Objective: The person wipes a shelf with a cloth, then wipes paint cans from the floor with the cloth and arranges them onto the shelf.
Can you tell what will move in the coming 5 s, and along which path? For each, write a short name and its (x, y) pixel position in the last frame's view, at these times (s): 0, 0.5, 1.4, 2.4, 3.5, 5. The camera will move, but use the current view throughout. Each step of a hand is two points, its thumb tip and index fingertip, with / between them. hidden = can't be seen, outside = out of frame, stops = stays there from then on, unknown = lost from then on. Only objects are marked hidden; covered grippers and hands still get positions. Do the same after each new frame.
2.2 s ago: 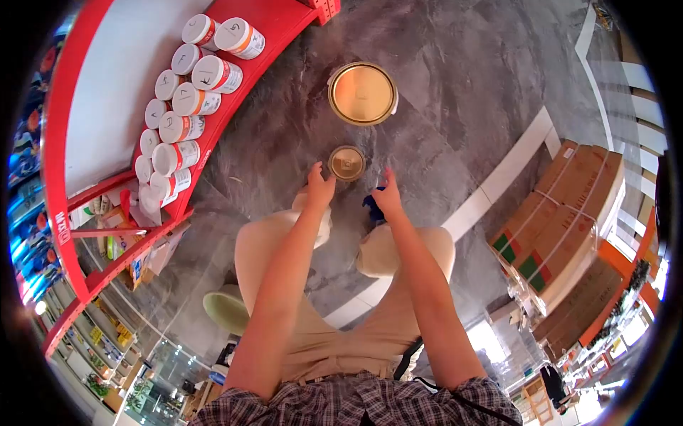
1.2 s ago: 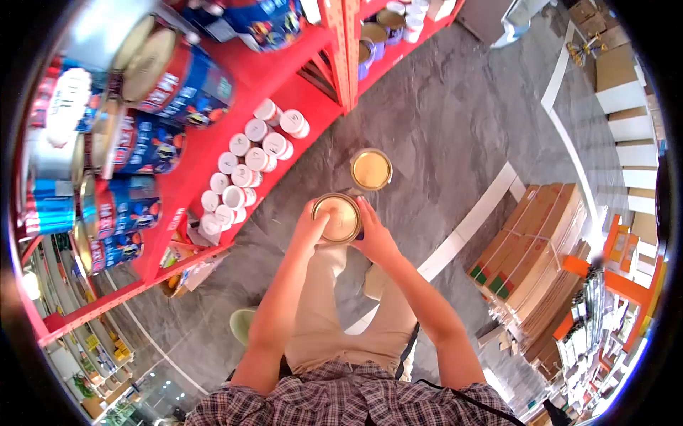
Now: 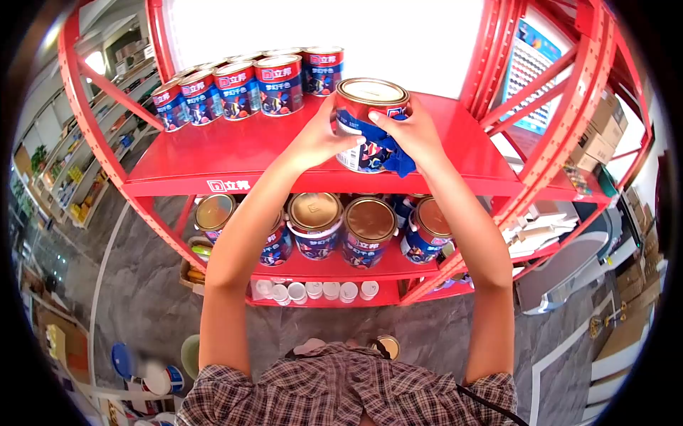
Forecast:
small red and blue paint can: (371, 124) (336, 94) (325, 80) stops
blue cloth: (391, 152) (378, 131) (356, 118) (411, 262) (395, 393) hidden
left hand: (363, 141)/(349, 91) (313, 108)/(309, 95) (315, 127)/(322, 104) (389, 272)/(381, 265) (391, 363)/(392, 360) (374, 350)/(375, 347)
right hand: (371, 115)/(388, 94) (351, 108)/(374, 88) (325, 93)/(343, 83) (402, 249)/(407, 250) (402, 389)/(410, 382) (377, 357)/(377, 354)

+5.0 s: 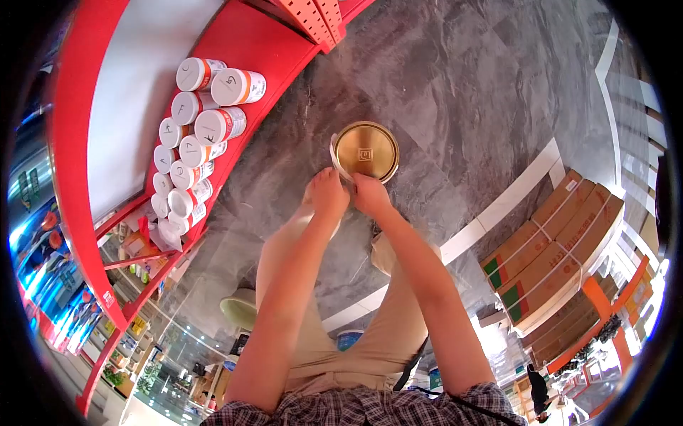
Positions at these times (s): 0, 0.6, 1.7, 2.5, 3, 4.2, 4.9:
large red and pink paint can with white handle: (366, 152) (373, 176) outside hidden hidden hidden hidden
blue cloth: hidden (378, 226) outside hidden hidden hidden hidden
left hand: (339, 185)/(338, 175) (331, 203)/(331, 175) outside unknown
right hand: (358, 191)/(353, 185) (371, 197)/(371, 196) outside unknown

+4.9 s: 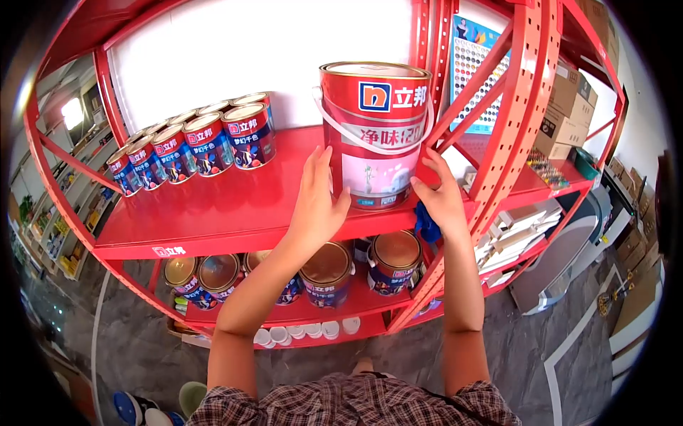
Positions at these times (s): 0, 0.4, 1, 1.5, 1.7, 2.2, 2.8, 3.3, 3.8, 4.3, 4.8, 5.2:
large red and pink paint can with white handle: (374, 135) (378, 139) (381, 134) (388, 133) (385, 133) (375, 132) (332, 110) (322, 100) (322, 99) (322, 111) stops
blue cloth: (427, 223) (433, 206) (438, 129) (443, 137) (438, 171) (421, 201) (372, 156) (357, 144) (357, 145) (372, 186) (385, 279) (384, 320)
left hand: (346, 190)/(330, 148) (346, 177)/(338, 138) (324, 76)/(311, 56) (327, 99)/(330, 88) (333, 128)/(335, 117) (364, 174)/(321, 121) (322, 134)/(294, 96) (311, 124)/(284, 97) (314, 123)/(284, 96) (338, 169)/(331, 150) (386, 286)/(396, 248) (382, 317)/(388, 306)
right hand: (415, 180)/(429, 151) (428, 163)/(435, 141) (433, 90)/(424, 62) (447, 103)/(435, 89) (440, 131)/(432, 120) (394, 160)/(413, 125) (342, 127)/(362, 106) (331, 117)/(351, 98) (332, 115)/(350, 99) (341, 153)/(345, 148) (403, 251)/(402, 246) (383, 315)/(397, 294)

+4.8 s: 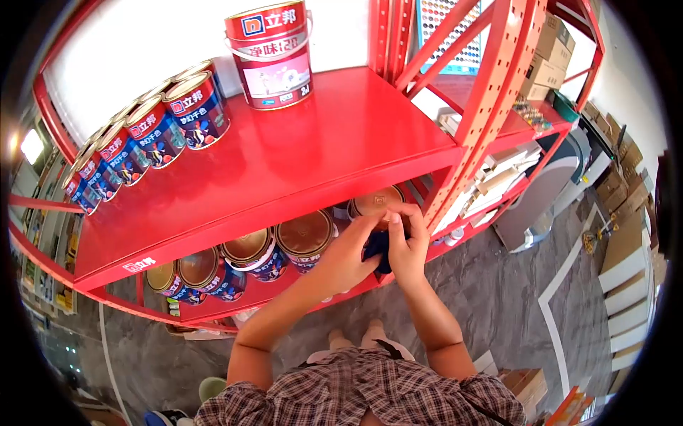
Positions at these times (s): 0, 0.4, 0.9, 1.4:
blue cloth: (378, 249) (381, 287) (368, 342) (322, 382)
left hand: (379, 256)/(385, 212) (378, 285)/(382, 272) (356, 347)/(351, 337) (314, 390)/(309, 377)
right hand: (393, 213)/(390, 208) (379, 284)/(390, 257) (370, 340)/(371, 316) (336, 379)/(324, 365)

